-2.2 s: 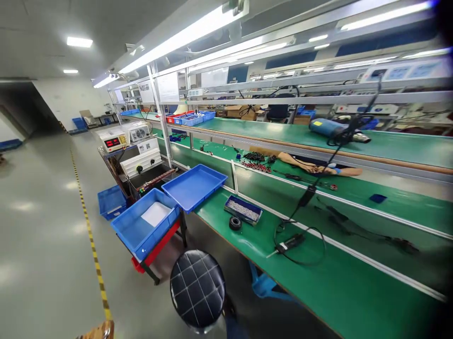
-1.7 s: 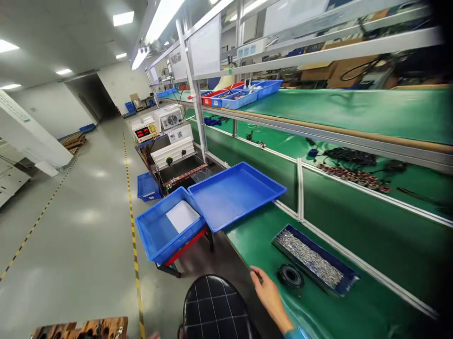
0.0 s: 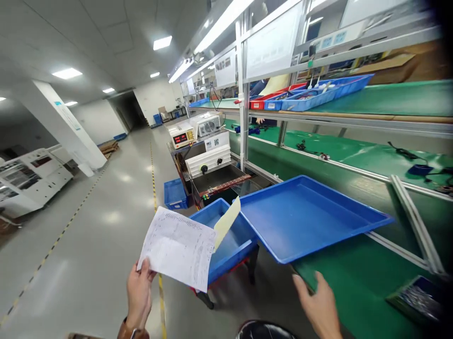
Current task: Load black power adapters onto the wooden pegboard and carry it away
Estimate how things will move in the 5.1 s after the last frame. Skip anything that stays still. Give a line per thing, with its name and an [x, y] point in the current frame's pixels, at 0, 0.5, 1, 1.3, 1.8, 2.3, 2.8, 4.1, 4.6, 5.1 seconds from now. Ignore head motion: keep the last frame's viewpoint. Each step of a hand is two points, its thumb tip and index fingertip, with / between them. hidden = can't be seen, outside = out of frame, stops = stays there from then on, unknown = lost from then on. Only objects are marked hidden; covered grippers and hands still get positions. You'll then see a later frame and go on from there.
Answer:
white and yellow paper forms: [180, 247] outside outside outside outside outside outside outside outside outside
left hand: [148, 258]/[147, 256] outside unknown
right hand: [296, 278]/[314, 276] outside outside outside outside outside outside outside outside outside

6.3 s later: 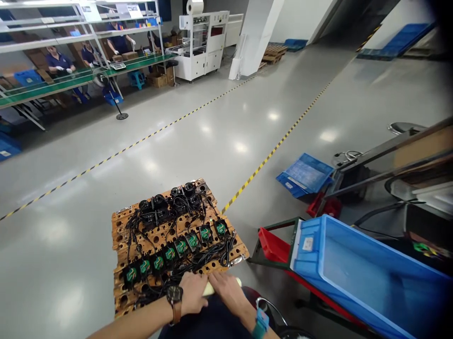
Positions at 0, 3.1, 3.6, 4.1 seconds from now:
white and yellow paper forms: [212, 286] [150, 236] [151, 238] [152, 241]
wooden pegboard loaded with black power adapters: [174, 245] [177, 248] [179, 252] [181, 255]
left hand: [205, 304]/[203, 286] [102, 274]/[105, 282] unknown
right hand: [213, 287]/[210, 285] [231, 248]/[230, 256] unknown

